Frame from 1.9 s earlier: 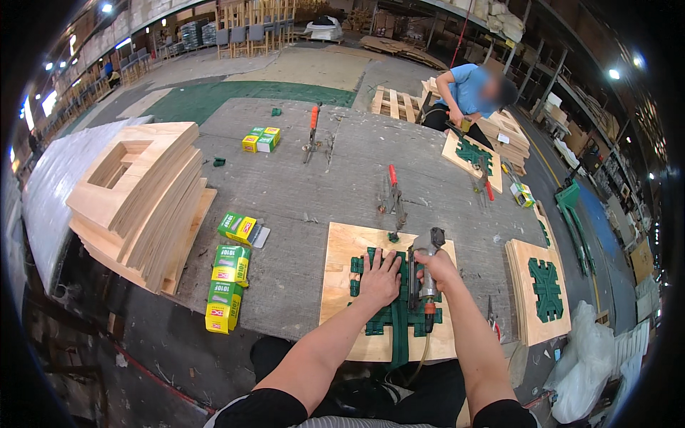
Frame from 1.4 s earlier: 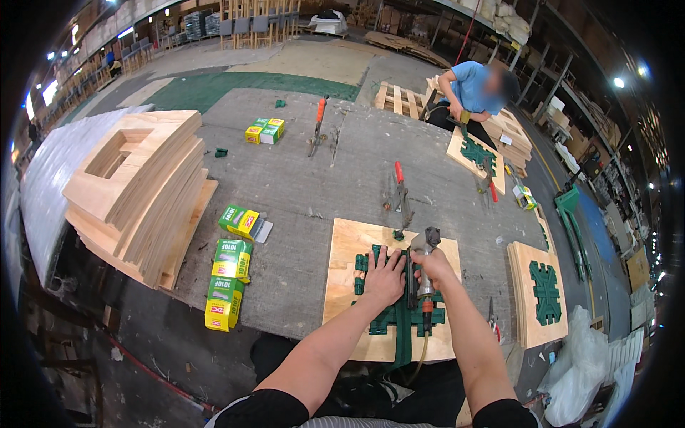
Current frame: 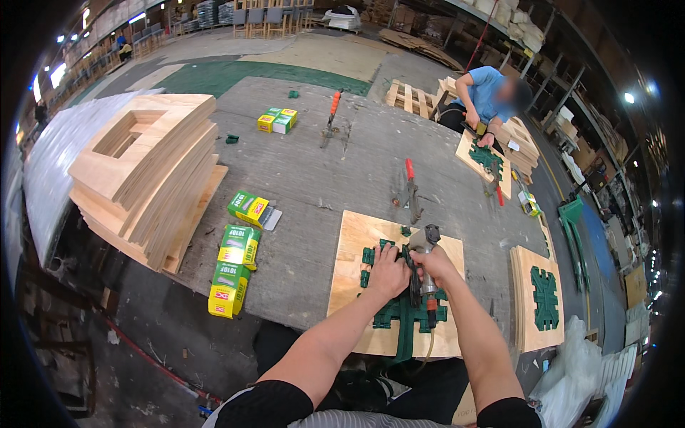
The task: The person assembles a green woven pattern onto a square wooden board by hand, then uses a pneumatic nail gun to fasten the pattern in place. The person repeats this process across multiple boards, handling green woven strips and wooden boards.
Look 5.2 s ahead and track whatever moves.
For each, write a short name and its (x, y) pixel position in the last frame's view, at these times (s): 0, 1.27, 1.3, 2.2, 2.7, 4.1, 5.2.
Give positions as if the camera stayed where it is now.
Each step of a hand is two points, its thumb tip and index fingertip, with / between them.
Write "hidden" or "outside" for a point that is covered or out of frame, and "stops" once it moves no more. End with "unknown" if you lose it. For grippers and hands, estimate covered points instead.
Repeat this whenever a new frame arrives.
pneumatic nail gun: (425, 270) (463, 290) (464, 290) (469, 284) stops
long green webbing strap: (406, 338) (406, 338) (406, 338) (402, 344) (404, 358) (403, 352) (399, 356)
left hand: (407, 265)/(402, 260) (407, 271)/(403, 252) (407, 269)/(403, 252) (396, 353)/(393, 352) (395, 381)/(395, 385) (382, 349)/(411, 329) (381, 348)/(407, 335)
right hand: (409, 252)/(413, 253) (465, 272)/(464, 279) (465, 274)/(466, 280) (441, 340)/(438, 333) (405, 319)/(387, 322) (393, 349)/(384, 357) (389, 356)/(380, 363)

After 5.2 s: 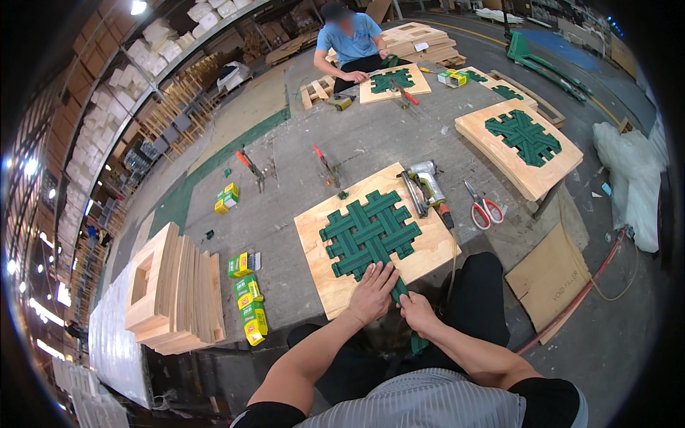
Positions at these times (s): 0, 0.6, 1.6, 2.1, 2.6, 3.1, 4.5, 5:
pneumatic nail gun: (427, 188) (427, 188) (427, 188) (427, 188) (434, 184) (426, 255) (402, 275) (399, 278)
long green webbing strap: (399, 290) (401, 277) (401, 285) (404, 283) (411, 283) (406, 278) stops
left hand: (388, 294)/(398, 269) (400, 311)/(409, 288) (410, 292)/(408, 289) (416, 291)/(411, 282) (421, 293)/(414, 277) (416, 286)/(407, 272) stops
right hand: (401, 296)/(399, 307) (401, 295)/(403, 302) (406, 298)/(402, 300) (441, 209)/(445, 207) (434, 183)/(436, 176) (419, 243)/(427, 241) (395, 276)/(398, 268) (391, 281)/(394, 272)

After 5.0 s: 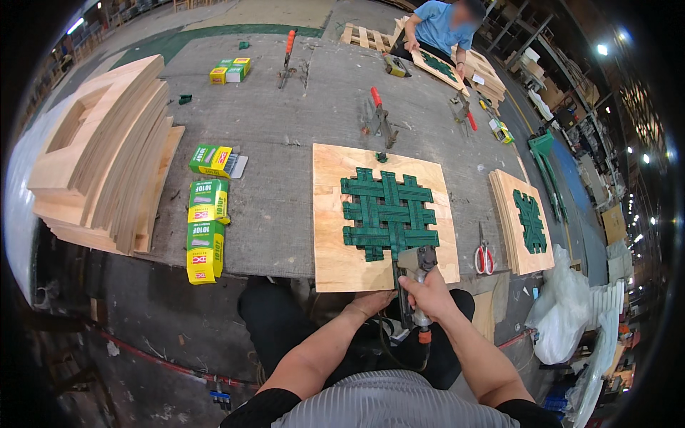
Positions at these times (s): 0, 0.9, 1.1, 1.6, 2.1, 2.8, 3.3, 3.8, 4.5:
pneumatic nail gun: (417, 282) (451, 295) (442, 289) (431, 280) (428, 280) (428, 281) (466, 239) (452, 201) (460, 206)
long green webbing strap: (396, 272) (383, 283) (379, 266) (379, 269) (379, 270) (379, 271) (397, 254) stops
left hand: (398, 289)/(396, 275) (400, 240)/(401, 247) (394, 219)/(398, 230) (391, 224)/(398, 229) (390, 224)/(399, 230) (392, 226)/(400, 232) (398, 262)/(393, 263) (396, 265)/(391, 265) (398, 259)/(390, 261)
right hand: (402, 279)/(406, 270) (431, 282)/(432, 274) (421, 278)/(422, 268) (411, 273)/(415, 261) (407, 275)/(414, 262) (408, 274)/(411, 265) (456, 217)/(450, 222) (441, 181)/(441, 192) (475, 262)/(481, 254)

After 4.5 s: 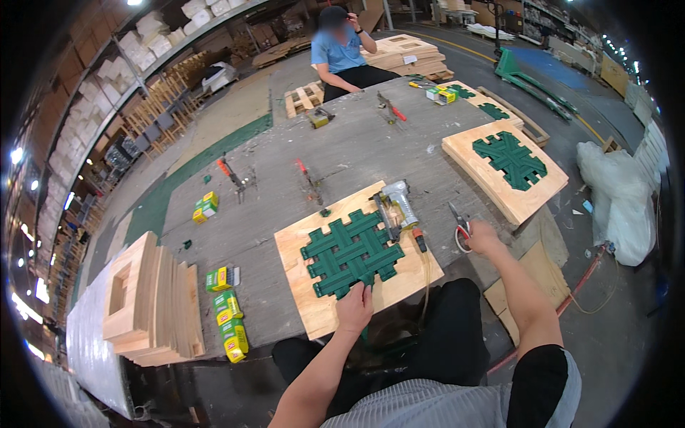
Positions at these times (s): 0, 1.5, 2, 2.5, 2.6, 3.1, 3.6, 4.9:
pneumatic nail gun: (399, 211) (399, 211) (399, 211) (396, 211) (397, 210) (439, 200) (435, 211) (435, 211)
red-handled scissors: (461, 228) (388, 281) (453, 223) (463, 226) stops
long green webbing strap: (366, 284) (357, 304) (334, 343) (333, 338) (333, 337) (334, 340) (302, 333) (375, 290)
left hand: (370, 286)/(364, 291) (352, 266)/(361, 273) (339, 341)/(339, 333) (328, 327)/(337, 330) (327, 326)/(337, 329) (319, 325)/(329, 328) (283, 318)/(295, 319) (336, 249)/(336, 244)
right hand: (468, 240)/(472, 228) (395, 291)/(388, 272) (445, 231)/(454, 214) (401, 209)/(410, 208) (396, 208)/(408, 205) (437, 199)/(447, 188) (409, 229)/(408, 216) (431, 308)/(429, 292)

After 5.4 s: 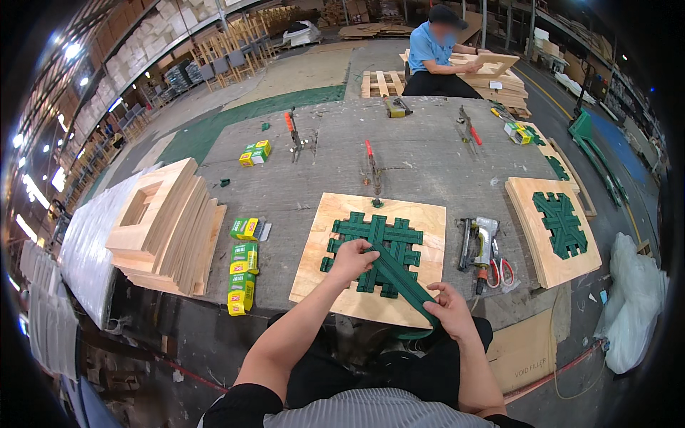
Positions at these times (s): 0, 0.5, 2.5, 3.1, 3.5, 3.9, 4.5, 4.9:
left hand: (378, 252)/(375, 251) (383, 262)/(374, 258) (363, 240)/(360, 244) (363, 249)/(364, 252) (361, 245)/(362, 246) (364, 239)/(364, 240) (349, 198)/(348, 199) (362, 228)/(367, 209)
right hand: (425, 304)/(427, 290) (379, 288)/(386, 270) (360, 249)/(365, 256) (363, 261)/(374, 268) (360, 256)/(370, 262) (364, 247)/(365, 252) (420, 300)/(431, 291) (416, 313)/(426, 311)

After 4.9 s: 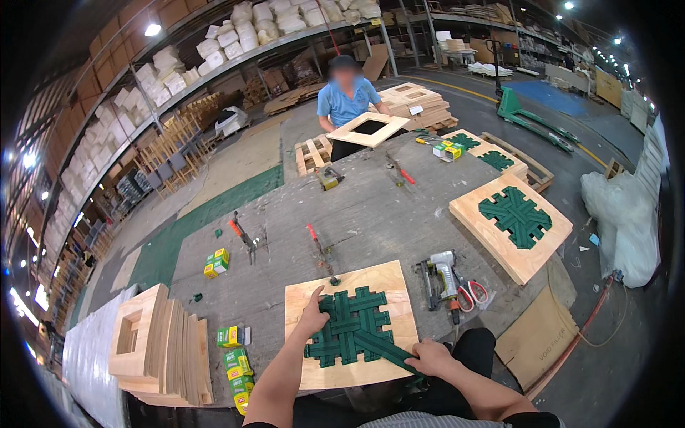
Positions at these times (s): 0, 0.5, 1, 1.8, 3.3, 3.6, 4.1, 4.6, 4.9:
left hand: (327, 308)/(326, 290) (317, 292)/(322, 295) (328, 303)/(329, 304) (324, 312)/(329, 316) (321, 316)/(312, 305) stops
right hand: (405, 362)/(415, 355) (410, 369)/(420, 370) (407, 343)/(416, 340) (334, 305)/(333, 301) (315, 300)/(317, 299) (315, 300)/(316, 298) (368, 282)/(372, 280) (440, 276)/(456, 265) (444, 276)/(458, 265)

